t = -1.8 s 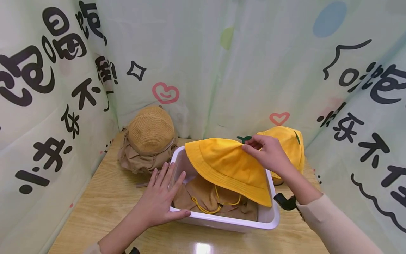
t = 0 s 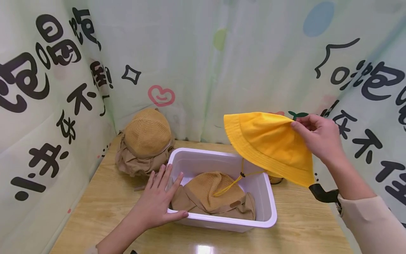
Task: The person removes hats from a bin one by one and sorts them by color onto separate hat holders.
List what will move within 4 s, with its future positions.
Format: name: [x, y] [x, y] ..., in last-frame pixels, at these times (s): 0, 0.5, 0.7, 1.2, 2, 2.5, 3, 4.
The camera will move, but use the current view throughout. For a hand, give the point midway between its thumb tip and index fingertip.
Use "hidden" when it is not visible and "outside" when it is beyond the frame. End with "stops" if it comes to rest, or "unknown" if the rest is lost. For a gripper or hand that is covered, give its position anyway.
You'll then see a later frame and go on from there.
yellow bucket hat with green sprout: [271, 145] [292, 140] [302, 140] [326, 142] [350, 144] [332, 143] [326, 140] [295, 144]
right hand: [297, 124] [322, 119] [332, 119] [360, 120] [390, 121] [367, 121] [356, 114] [314, 124]

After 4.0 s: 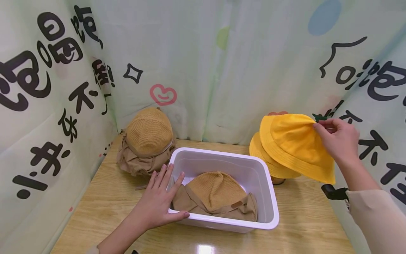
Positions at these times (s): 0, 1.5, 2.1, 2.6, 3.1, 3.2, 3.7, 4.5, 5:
yellow bucket hat with green sprout: [298, 145] [285, 148] [284, 148] [283, 148] [281, 146] stops
right hand: [318, 125] [301, 130] [301, 132] [301, 132] [301, 140] [299, 143] [295, 149] unknown

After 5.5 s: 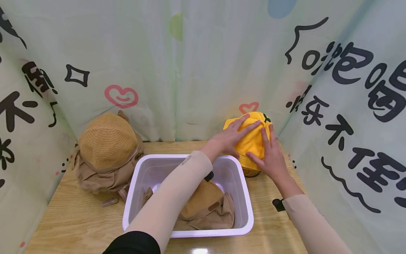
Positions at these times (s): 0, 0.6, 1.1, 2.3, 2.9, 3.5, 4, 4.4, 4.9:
left hand: [254, 140] [252, 138] [254, 136] [255, 140] [253, 141] [254, 137] [245, 138] [231, 145] [216, 156]
right hand: [259, 141] [255, 142] [256, 139] [257, 143] [256, 143] [257, 144] [252, 151] [240, 169] [232, 184]

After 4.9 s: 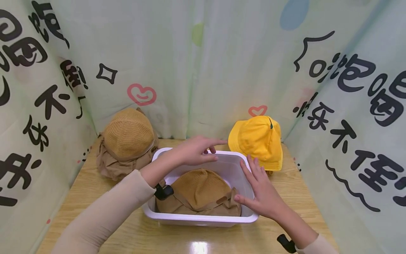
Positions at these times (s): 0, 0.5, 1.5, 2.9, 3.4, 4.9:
tan woven hat with fabric brim: [199, 193] [199, 193] [199, 193] [205, 192] [206, 193] [209, 189]
left hand: [228, 151] [218, 160] [216, 171] [213, 181] [213, 182] [215, 160]
right hand: [242, 178] [238, 186] [238, 192] [240, 192] stops

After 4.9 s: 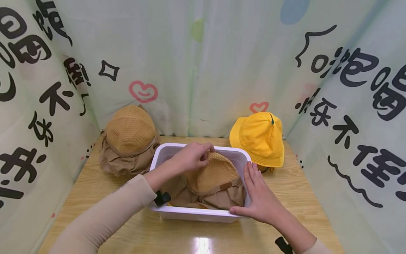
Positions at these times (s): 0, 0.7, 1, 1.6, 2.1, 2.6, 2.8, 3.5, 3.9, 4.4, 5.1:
tan woven hat with fabric brim: [209, 182] [210, 177] [210, 176] [207, 171] [206, 161] [202, 153] [198, 148] [180, 138] [169, 128] [153, 116] [137, 119]
left hand: [216, 156] [218, 150] [218, 148] [215, 142] [215, 133] [202, 123] [197, 116] [178, 103] [164, 90] [145, 78] [129, 81]

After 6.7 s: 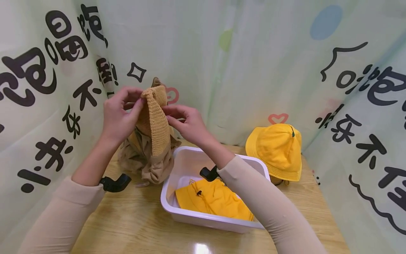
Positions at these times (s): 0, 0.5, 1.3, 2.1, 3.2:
left hand: [153, 96] [154, 97] [152, 93] [148, 96] [139, 101]
right hand: [170, 114] [165, 111] [174, 103] [180, 104] [182, 106]

